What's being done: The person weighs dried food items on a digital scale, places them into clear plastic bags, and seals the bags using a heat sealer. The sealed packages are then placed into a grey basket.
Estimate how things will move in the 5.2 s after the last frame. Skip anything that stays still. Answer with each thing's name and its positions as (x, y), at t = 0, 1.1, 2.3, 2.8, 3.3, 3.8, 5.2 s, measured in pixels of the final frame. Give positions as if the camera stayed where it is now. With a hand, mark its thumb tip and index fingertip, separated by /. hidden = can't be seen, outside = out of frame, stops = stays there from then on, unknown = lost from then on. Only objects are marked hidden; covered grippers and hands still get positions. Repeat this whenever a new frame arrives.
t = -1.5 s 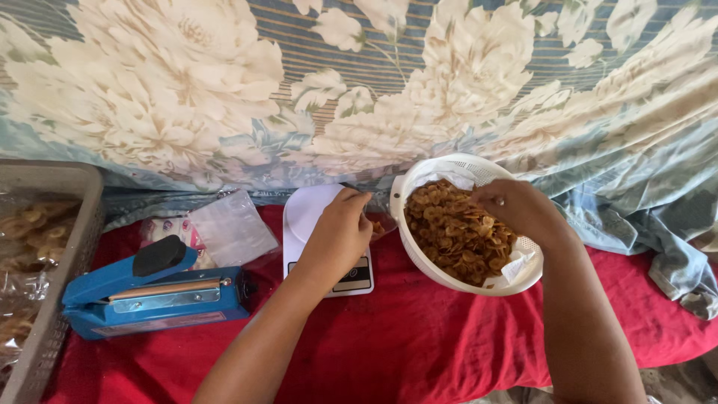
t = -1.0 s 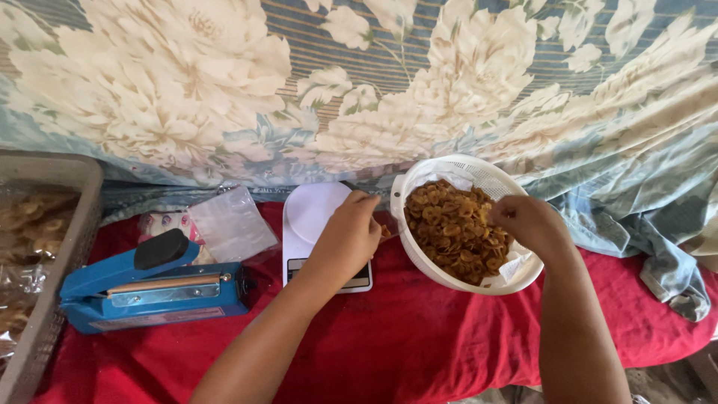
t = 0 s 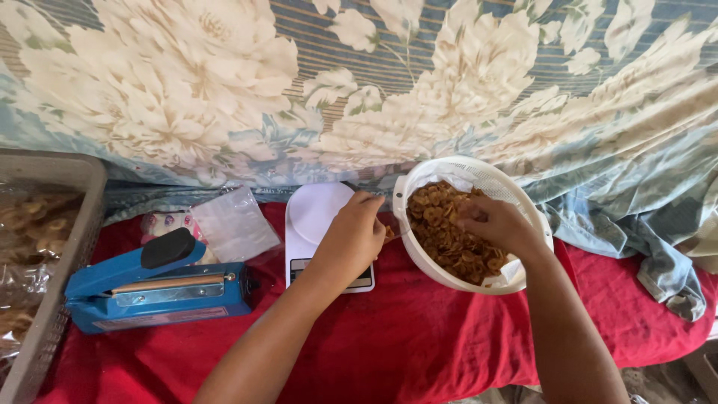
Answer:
right hand: (460, 225)/(460, 216) (423, 219)/(420, 208) (432, 213)/(430, 207) (412, 199)/(405, 199) (463, 186)/(454, 189) (459, 196)/(447, 201) (462, 211)/(447, 200)

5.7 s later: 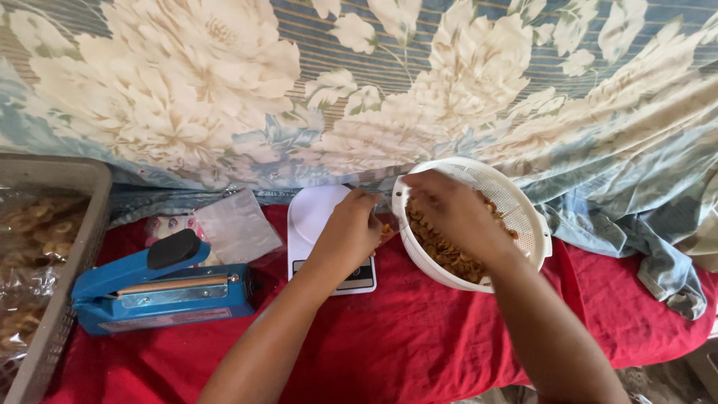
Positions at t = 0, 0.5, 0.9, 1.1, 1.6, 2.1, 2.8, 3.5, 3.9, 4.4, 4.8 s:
left hand: (376, 224)/(382, 198) (372, 215)/(377, 195) (369, 214)/(374, 192) (368, 211)/(373, 187) (373, 214)/(379, 191) (388, 232)/(395, 212) (384, 227)/(389, 204) (381, 223)/(386, 200) (385, 226)/(390, 204) stops
right hand: (414, 199)/(405, 179) (456, 262)/(461, 217) (473, 201)/(470, 186) (480, 200)/(477, 190) (475, 233)/(476, 228) (435, 211)/(433, 202) (457, 209)/(457, 204) (462, 235)/(468, 235) (425, 211)/(422, 202) (470, 214)/(467, 213) (468, 222)/(465, 217)

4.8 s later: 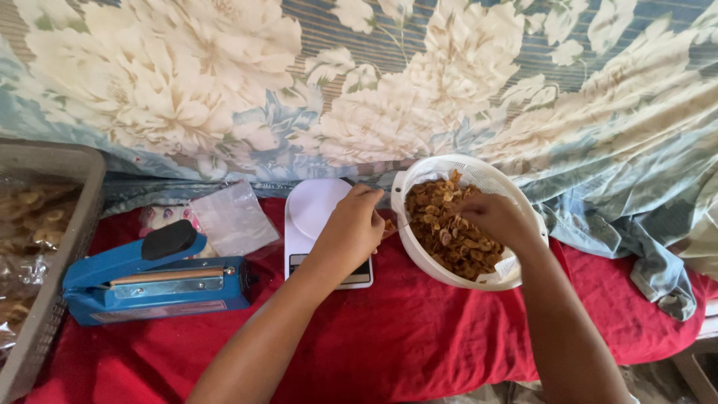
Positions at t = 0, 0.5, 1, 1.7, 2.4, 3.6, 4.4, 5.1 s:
right hand: (461, 215)/(458, 210) (443, 203)/(443, 199) (479, 260)/(485, 229) (481, 209)/(471, 191) (438, 221)/(441, 220) (477, 216)/(479, 213) (480, 209)/(475, 199) (481, 267)/(484, 250)

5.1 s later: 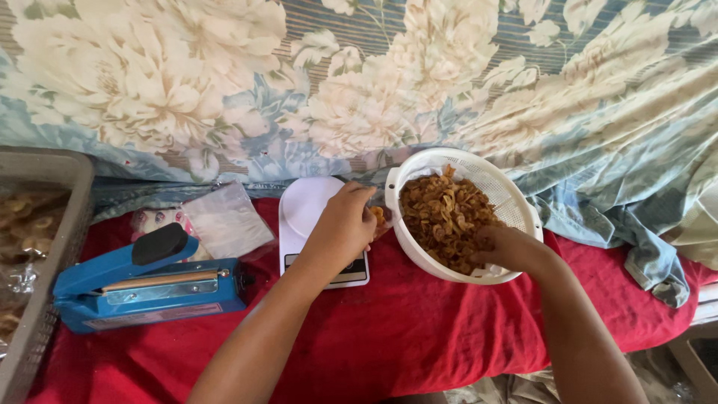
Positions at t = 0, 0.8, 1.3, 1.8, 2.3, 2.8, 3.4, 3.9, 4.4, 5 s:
left hand: (369, 213)/(376, 190) (382, 218)/(389, 201) (376, 214)/(381, 191) (374, 215)/(380, 192) (377, 217)/(384, 195) (383, 222)/(391, 203) (376, 216)/(384, 195) stops
right hand: (476, 259)/(478, 243) (458, 209)/(452, 198) (464, 273)/(470, 236) (453, 208)/(454, 184) (453, 232)/(453, 215) (456, 192)/(459, 186) (453, 216)/(450, 207) (474, 198)/(480, 197) (464, 214)/(467, 213) (493, 222)/(496, 222)

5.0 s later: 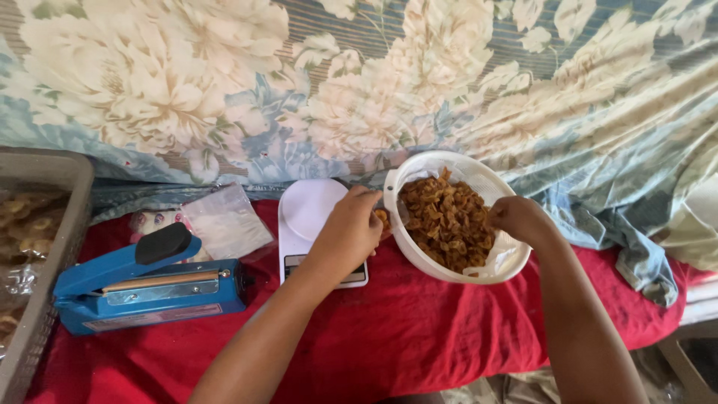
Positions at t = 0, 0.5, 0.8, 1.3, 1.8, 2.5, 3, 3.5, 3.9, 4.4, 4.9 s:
small clear plastic bag of dried chips: (383, 220) (382, 224) (375, 215) (378, 216) (379, 216) (379, 216) (378, 216) (369, 222) (351, 200) (328, 191) (326, 214)
left hand: (377, 216)/(383, 197) (374, 220)/(383, 197) (366, 208)/(372, 185) (371, 211)/(376, 189) (369, 211)/(377, 187) (371, 212)/(376, 188) (370, 212)/(377, 189) (351, 197)/(365, 184) (326, 193)/(333, 180) (313, 206)/(320, 183) (322, 236)/(329, 221)
right hand: (489, 224)/(491, 223) (392, 202)/(385, 191) (449, 243)/(459, 210) (442, 252)/(460, 215) (466, 209)/(463, 206) (470, 220)/(460, 208) (446, 200)/(447, 187) (389, 215)/(390, 214) (374, 186)/(376, 185) (361, 187)/(344, 180) (373, 224)/(341, 226)

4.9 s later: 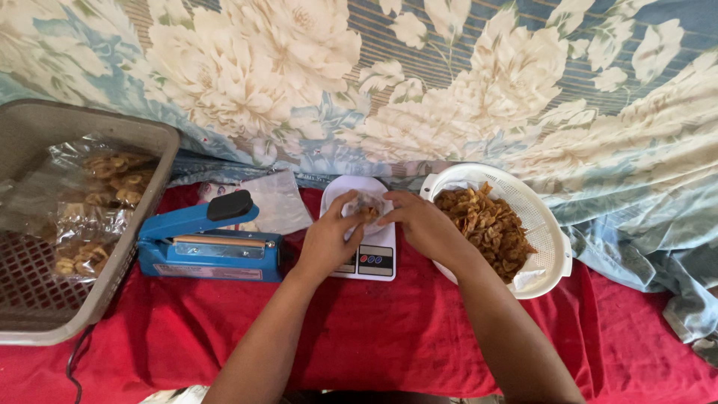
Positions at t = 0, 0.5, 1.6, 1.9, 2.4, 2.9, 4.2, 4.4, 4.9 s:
small clear plastic bag of dried chips: (367, 210) (361, 210) (346, 214) (351, 207) (359, 195) (367, 195) (358, 193) stops
left hand: (360, 229)/(368, 217) (359, 234)/(370, 224) (347, 214)/(352, 195) (359, 205)/(367, 186) (348, 182)/(363, 169) (348, 185)/(362, 181) (355, 213)/(367, 202) (350, 209)/(355, 202) (349, 211)/(355, 206)
right hand: (409, 225)/(379, 223) (407, 247)/(386, 234) (381, 275)/(363, 258) (375, 221)/(391, 190) (386, 189)/(387, 179) (386, 182)/(386, 173) (441, 209)/(438, 196) (422, 212)/(418, 198) (368, 211)/(369, 195)

